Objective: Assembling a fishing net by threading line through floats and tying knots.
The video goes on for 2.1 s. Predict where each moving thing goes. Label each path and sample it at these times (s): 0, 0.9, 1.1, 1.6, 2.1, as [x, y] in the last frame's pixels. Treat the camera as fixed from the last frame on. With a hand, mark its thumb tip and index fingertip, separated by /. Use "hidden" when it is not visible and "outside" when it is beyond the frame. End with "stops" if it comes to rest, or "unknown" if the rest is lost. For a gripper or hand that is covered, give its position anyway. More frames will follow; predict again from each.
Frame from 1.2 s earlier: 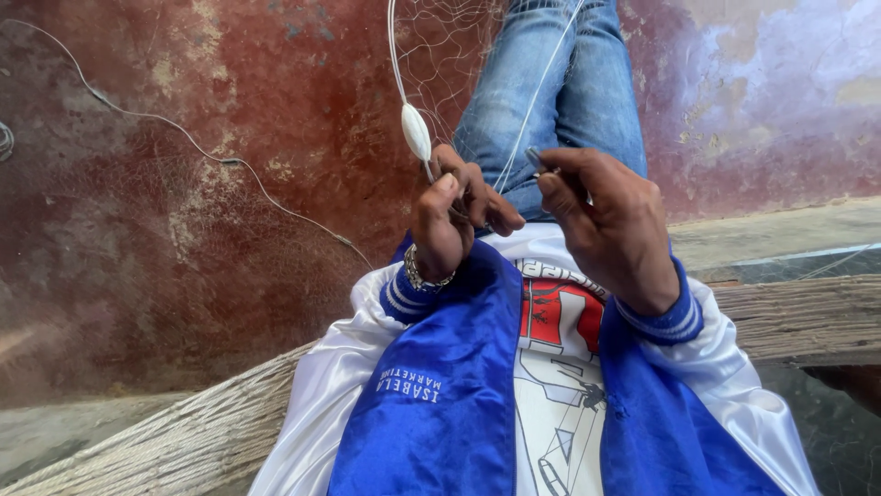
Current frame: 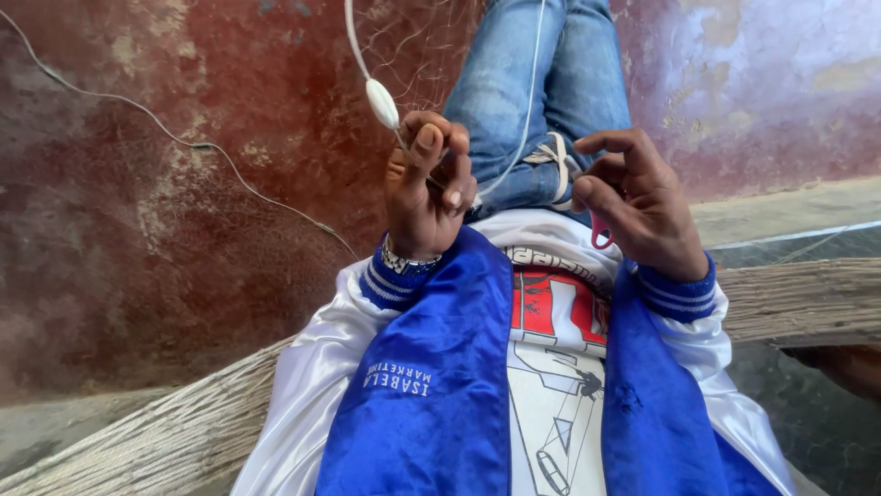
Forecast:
fishing net line with white float: [383, 105] [377, 113] [395, 110] [429, 110] [420, 130]
pink-handled scissors: [599, 223] [558, 218] [558, 218] hidden hidden
pink netting needle: hidden hidden [553, 224] [603, 206] [624, 164]
left hand: [429, 130]/[445, 129] [434, 140]/[444, 143] [449, 143]/[459, 146] [473, 153]/[490, 159] [517, 198]/[488, 175]
right hand: [579, 188]/[578, 147] [605, 211]/[607, 211] [525, 240]/[529, 240] [609, 217]/[565, 189] [613, 196]/[575, 171]

